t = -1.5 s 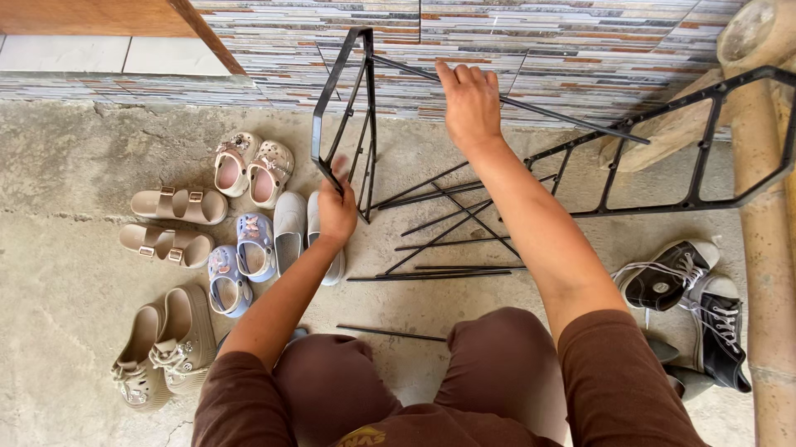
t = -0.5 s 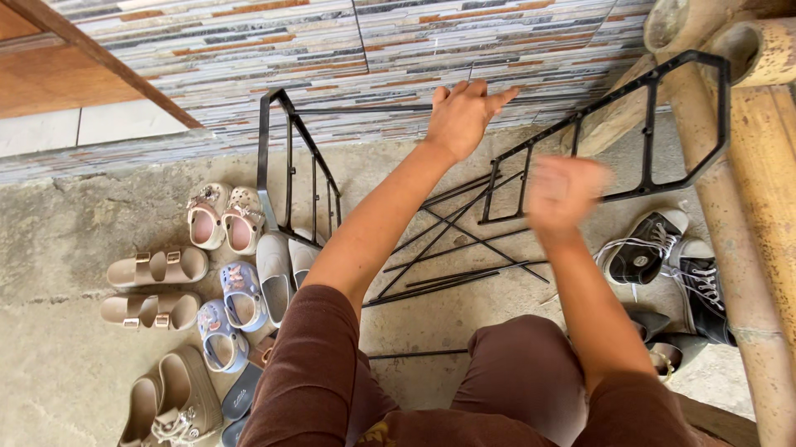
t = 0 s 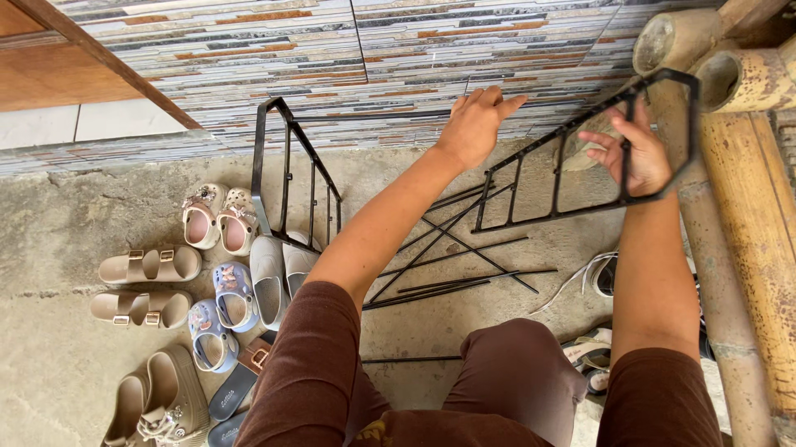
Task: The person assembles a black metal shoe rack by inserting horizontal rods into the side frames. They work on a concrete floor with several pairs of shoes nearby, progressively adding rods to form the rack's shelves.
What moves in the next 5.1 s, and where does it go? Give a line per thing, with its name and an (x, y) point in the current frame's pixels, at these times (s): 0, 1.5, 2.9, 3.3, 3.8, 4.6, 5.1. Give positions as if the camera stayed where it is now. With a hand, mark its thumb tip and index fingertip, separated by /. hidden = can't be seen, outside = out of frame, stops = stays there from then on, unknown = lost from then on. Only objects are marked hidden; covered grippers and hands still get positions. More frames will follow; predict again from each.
black ladder-shaped side frame: (298, 184) (298, 184) (298, 184) (310, 172) (303, 146) (290, 133) (290, 142)
black ladder-shaped side frame: (585, 161) (570, 163) (575, 166) (582, 160) (578, 137) (570, 149) (570, 149)
thin black rod: (435, 113) (429, 104) (438, 106) (445, 100) (441, 72) stops
bunch of thin black rods: (448, 248) (448, 248) (448, 248) (448, 248) (448, 248) (422, 238) (438, 260)
left hand: (488, 123)/(521, 98) (496, 108)/(519, 92) (365, 260)/(327, 283) (325, 244)/(324, 227) (314, 218)/(314, 206) (302, 211)/(300, 196) (297, 210)/(295, 196)
right hand: (622, 123)/(622, 94) (573, 120)/(583, 89) (654, 218)/(636, 173) (553, 235)/(554, 228) (550, 210)/(556, 208) (406, 215)/(400, 195) (422, 276)/(419, 237)

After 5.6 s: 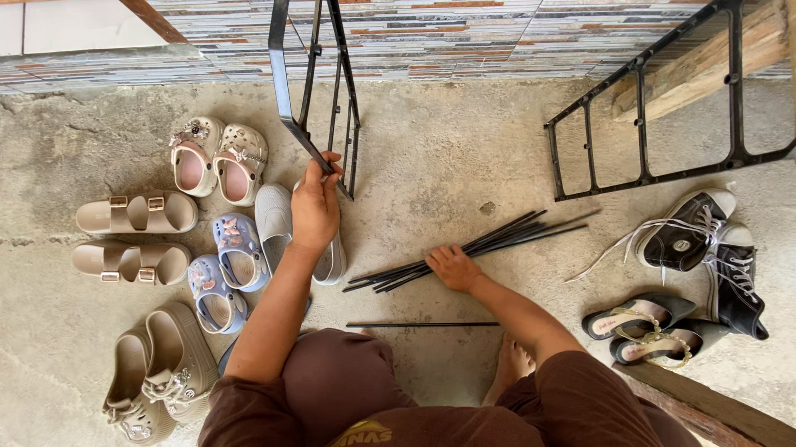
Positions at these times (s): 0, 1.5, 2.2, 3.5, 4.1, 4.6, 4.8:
black ladder-shaped side frame: (322, 89) (325, 94) (335, 108) (319, 112) (350, 107) stops
black ladder-shaped side frame: (672, 114) (672, 114) (672, 114) (672, 114) (672, 114) (672, 114) (680, 96)
thin black rod: hidden (461, 234) (560, 139) (538, 108) (516, 95) (514, 106) (491, 117)
left hand: (333, 173)/(333, 156) (335, 197)/(341, 173) (328, 68)/(347, 66) (309, 86)/(332, 88) (238, 74)/(253, 64) (602, 128)/(636, 87) (588, 116)/(614, 89)
right hand: (438, 267)/(429, 254) (458, 260)/(454, 250) (481, 125)/(475, 104) (457, 112)/(455, 99) (460, 103)/(457, 80) outside (744, 94)/(761, 50)

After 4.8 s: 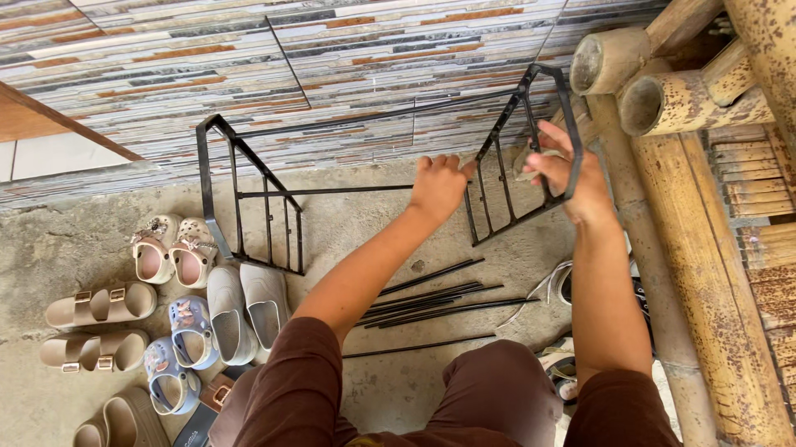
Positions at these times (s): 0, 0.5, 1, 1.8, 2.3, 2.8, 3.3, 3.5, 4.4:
black ladder-shaped side frame: (252, 199) (252, 199) (252, 199) (252, 199) (252, 199) (252, 199) (252, 199) (252, 199) (282, 182)
thin black rod: (371, 189) (359, 181) (373, 148) (373, 158) (377, 167) (374, 186) stops
thin black rod: hidden hidden hidden hidden hidden (440, 275) (408, 285) (412, 285) (389, 221)
left hand: (455, 179)/(471, 158) (461, 185)/(463, 169) (470, 165)/(488, 147) (476, 160)/(494, 142) (479, 160)/(497, 144) (464, 182)/(490, 157) outside outside (310, 218)/(308, 219)
right hand: (539, 158)/(546, 126) (532, 154)/(537, 124) (530, 154)/(532, 134) (529, 154)/(531, 136) (529, 145)/(527, 137) (499, 263)/(500, 263) (432, 285)/(418, 277) (423, 286)/(419, 283) (383, 227)/(378, 220)

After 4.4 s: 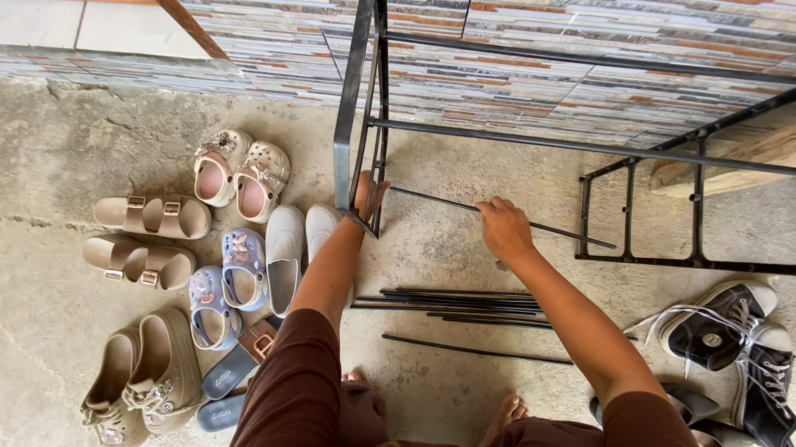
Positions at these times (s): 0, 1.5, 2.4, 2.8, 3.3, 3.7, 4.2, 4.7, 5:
black ladder-shaped side frame: (366, 130) (345, 186) (340, 194) (331, 189) (361, 163) stops
black ladder-shaped side frame: (696, 192) (696, 192) (696, 192) (696, 192) (696, 192) (693, 204) (685, 222) (688, 222) (674, 220)
thin black rod: (501, 216) (487, 199) (488, 185) (477, 177) (477, 177) (467, 182) (469, 178) (461, 182) (455, 182)
left hand: (388, 180)/(385, 180) (384, 178)/(381, 179) (383, 183)/(381, 179) (368, 177)/(366, 170) (445, 302)/(450, 294) (523, 195)/(530, 185) (524, 189)/(534, 184) stops
right hand: (482, 216)/(476, 206) (469, 204)/(464, 196) (466, 188)/(467, 191) (463, 217)/(456, 201) (613, 224)/(609, 225) (564, 197)/(574, 181) (554, 207)/(563, 191) (550, 204)/(558, 192) (549, 204)/(555, 193)

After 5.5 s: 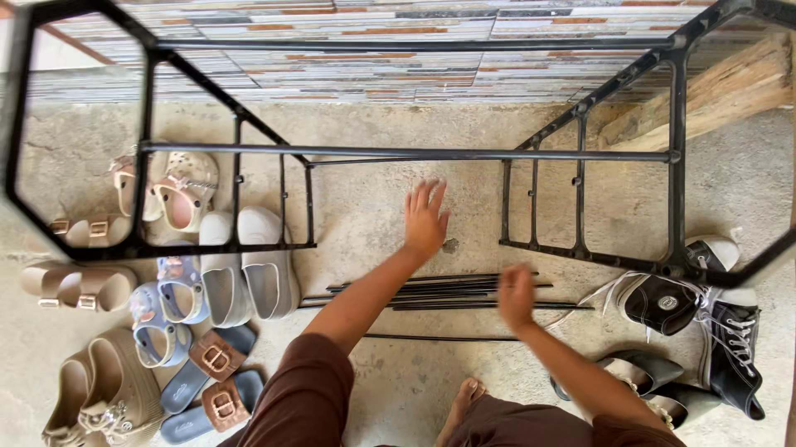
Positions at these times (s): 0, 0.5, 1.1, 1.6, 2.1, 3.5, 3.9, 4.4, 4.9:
black ladder-shaped side frame: (205, 155) (205, 155) (181, 181) (189, 178) (184, 172) (218, 186) stops
black ladder-shaped side frame: (616, 168) (616, 168) (616, 168) (616, 168) (616, 168) (616, 168) (647, 129) stops
thin black rod: hidden (434, 303) outside outside outside (397, 352) (428, 358) (432, 355) outside
left hand: (446, 216)/(443, 184) (317, 309)/(322, 295) (175, 257)/(131, 232) (190, 247)/(156, 232) (191, 246)/(164, 242) (617, 220)/(665, 211) (617, 212)/(670, 193) (627, 215)/(639, 210) (577, 262)/(602, 246)
right hand: (503, 267)/(505, 266) (444, 282)/(444, 275) (391, 299)/(372, 282) (382, 302)/(369, 285) (379, 279)/(377, 263) (650, 292)/(676, 301) (649, 197)/(689, 168) (650, 204)/(677, 176) (633, 207)/(659, 185)

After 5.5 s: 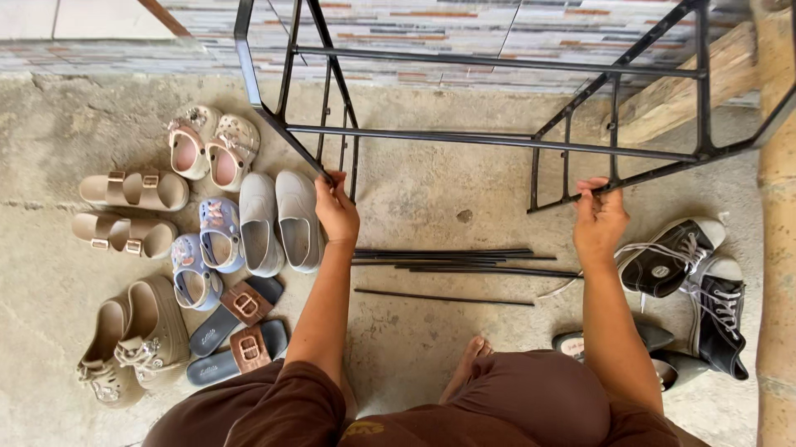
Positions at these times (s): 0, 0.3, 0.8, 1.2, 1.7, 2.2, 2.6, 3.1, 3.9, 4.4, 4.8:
black ladder-shaped side frame: (311, 93) (298, 106) (313, 102) (313, 106) (306, 106) (301, 113) (302, 112) (313, 107) stops
black ladder-shaped side frame: (647, 118) (622, 134) (622, 134) (622, 134) (622, 134) (622, 134) (622, 134) (622, 134) (646, 130) (630, 138) (642, 128)
thin black rod: (498, 62) (482, 83) stops
thin black rod: (491, 142) (482, 168) stops
thin black rod: hidden hidden (456, 252) (474, 239) (449, 223) (456, 213) (451, 213) (445, 206) (444, 211) stops
left hand: (338, 185)/(337, 178) (340, 189)/(329, 175) (353, 220)/(335, 200) (356, 208)/(352, 202) (353, 209)/(349, 201) (354, 207)/(354, 206) (354, 210)/(354, 208) (462, 227)/(464, 214) (512, 216)/(524, 209) stops
right hand: (587, 192)/(590, 183) (540, 219)/(556, 219) (461, 254)/(460, 247) (487, 247)/(485, 238) (457, 231)/(455, 222) (452, 221)/(456, 214) (449, 214)/(457, 223) (516, 224)/(525, 222) (544, 213)/(547, 207) (537, 218)/(535, 212) (540, 219)/(547, 208)

